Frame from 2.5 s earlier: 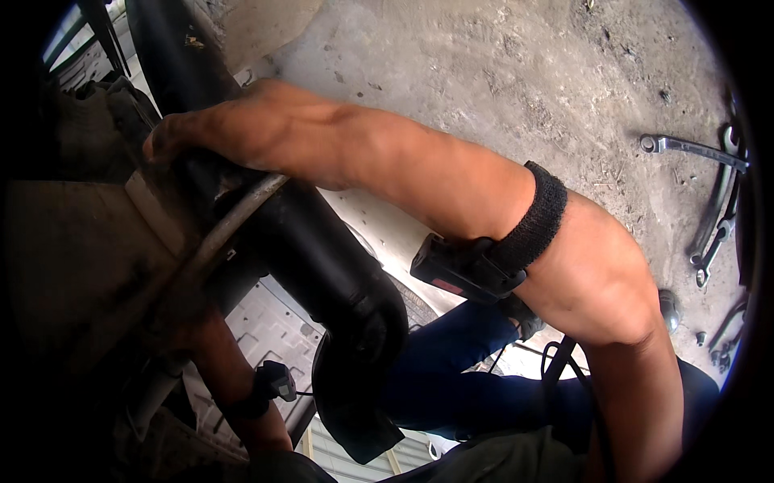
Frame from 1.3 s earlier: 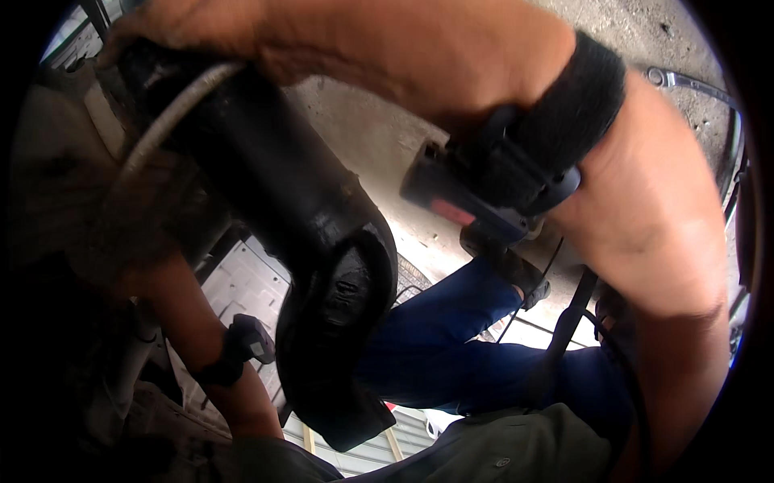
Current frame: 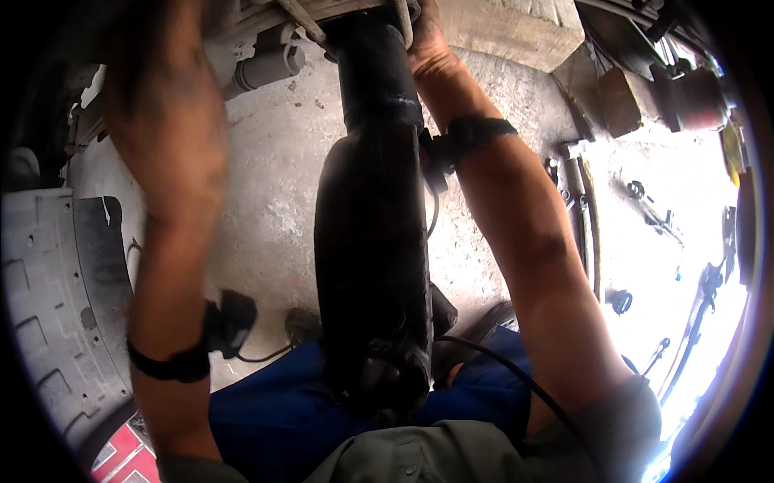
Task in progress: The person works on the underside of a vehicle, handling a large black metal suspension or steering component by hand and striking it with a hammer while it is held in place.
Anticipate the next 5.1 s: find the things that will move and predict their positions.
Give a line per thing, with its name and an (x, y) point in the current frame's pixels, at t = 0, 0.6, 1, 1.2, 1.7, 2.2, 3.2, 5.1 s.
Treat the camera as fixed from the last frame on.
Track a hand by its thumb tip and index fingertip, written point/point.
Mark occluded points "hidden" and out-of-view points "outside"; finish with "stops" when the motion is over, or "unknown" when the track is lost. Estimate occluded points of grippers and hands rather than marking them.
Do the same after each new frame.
black metal axle beam: (375, 205) (393, 183) (425, 182) (428, 188) (374, 193) (283, 193) (279, 169) (442, 168)
steel U-bolt: (402, 22) (360, 30) (362, 19) (363, 19) hidden hidden hidden (358, 19)
left hand: (220, 105)/(212, 82) (339, 45)/(381, 49) (392, 48)/(405, 55) (389, 57)/(401, 55) (349, 72)/(383, 57) (356, 126)/(357, 77) (364, 93)/(363, 64) (404, 64)/(412, 54)
right hand: outside outside outside outside (515, 61)/(503, 72) (583, 266)/(583, 262) (571, 334)/(577, 341) outside

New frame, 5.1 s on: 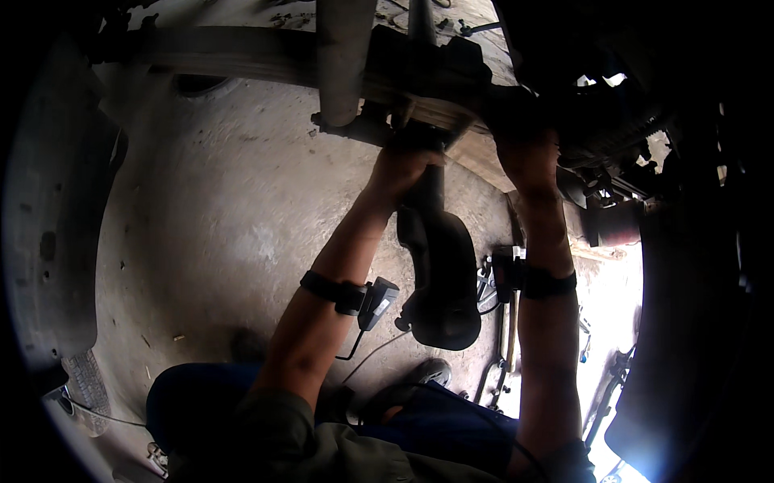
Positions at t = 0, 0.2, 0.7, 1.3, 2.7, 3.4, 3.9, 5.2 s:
right hand: (487, 111)/(477, 97) (492, 110)/(483, 97) (492, 114)/(486, 99) (483, 113)/(479, 99) (480, 107)/(481, 95) (476, 117)/(476, 98) (473, 120)/(470, 94) (482, 111)/(473, 93)

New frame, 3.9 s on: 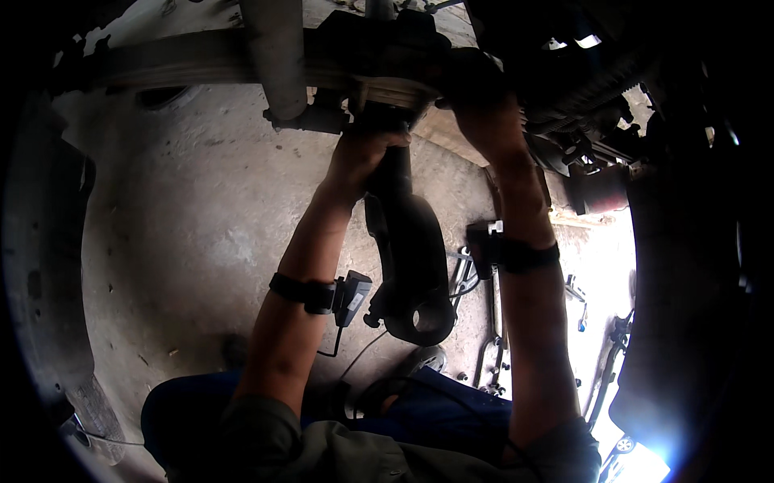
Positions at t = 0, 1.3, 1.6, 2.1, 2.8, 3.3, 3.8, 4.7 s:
right hand: (436, 95)/(429, 67) (444, 85)/(432, 67) (443, 88)/(435, 68) (444, 88)/(435, 67) (445, 84)/(435, 68) stops

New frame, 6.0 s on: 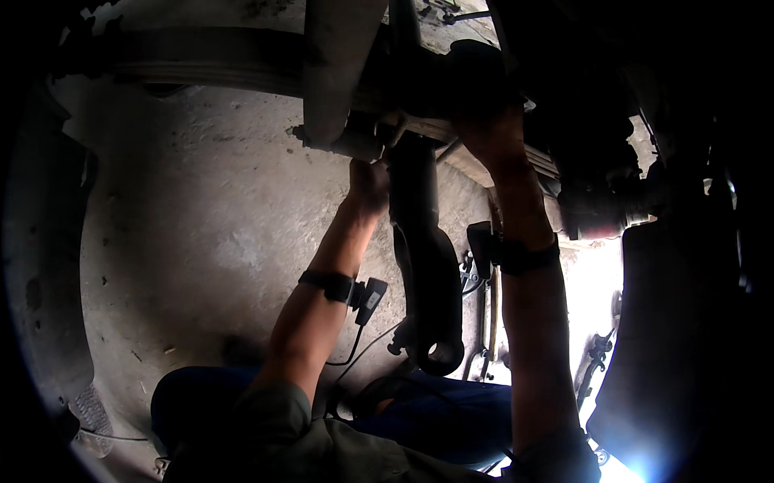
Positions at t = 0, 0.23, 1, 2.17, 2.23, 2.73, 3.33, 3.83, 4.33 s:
left hand: (371, 137)/(404, 141) (367, 151)/(402, 161) unknown
right hand: (434, 86)/(439, 73) (436, 86)/(443, 72) (425, 70)/(448, 69) (502, 138)/(508, 126) (498, 138)/(507, 123) (479, 121)/(486, 111) (475, 121)/(483, 108) (478, 111)/(482, 105) (440, 197)/(408, 196)

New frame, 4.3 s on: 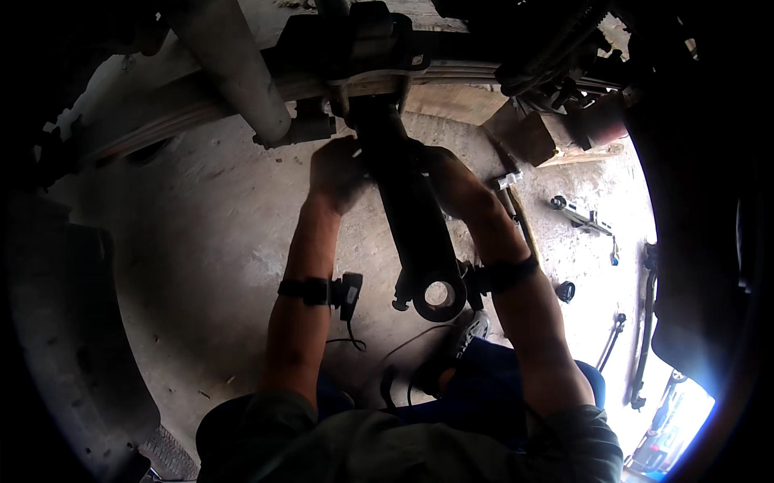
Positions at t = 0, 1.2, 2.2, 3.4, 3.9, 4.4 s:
black metal axle beam: (409, 205) (411, 214) (409, 217) (404, 218) (397, 221) (414, 209)
left hand: (349, 136)/(372, 133) (369, 119)/(353, 96) (369, 118)/(362, 102) (357, 118)/(348, 99) (365, 136)/(397, 149) (387, 161)/(397, 182)
right hand: (419, 149)/(392, 159) (380, 182)/(377, 183) (382, 186)/(377, 178) (396, 187)/(372, 175) (441, 178)/(433, 178) (517, 232)/(524, 228)

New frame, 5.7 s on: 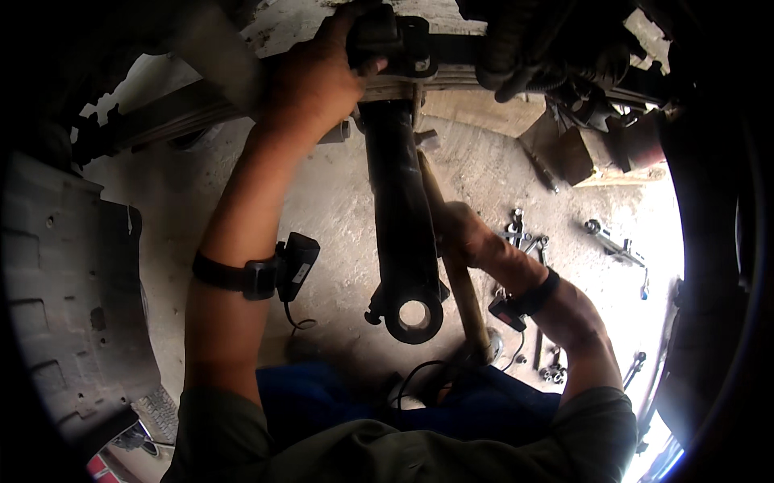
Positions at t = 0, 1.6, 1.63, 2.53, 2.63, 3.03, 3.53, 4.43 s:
black metal axle beam: (402, 217) (402, 217) (402, 217) (402, 217) (402, 217) (402, 217) (397, 207) (420, 213)
wooden-handled hammer: (450, 242) (450, 234) (450, 232) (455, 233) (461, 239) (448, 235) (432, 327) (432, 327)
left hand: (385, 61)/(360, 10) (386, 56)/(369, 0) (385, 56)/outside (374, 61)/(352, 6) (380, 67)/(351, 12) (363, 127)/(321, 82) (310, 85)/(356, 105) (404, 142)/(418, 138)
right hand: (425, 217)/(425, 226) (486, 248)/(489, 236) (485, 246)/(488, 234) (430, 225)/(432, 231) (435, 223)/(435, 230) (454, 204)/(434, 209) (401, 64)/(371, 96) (396, 78)/(375, 91)

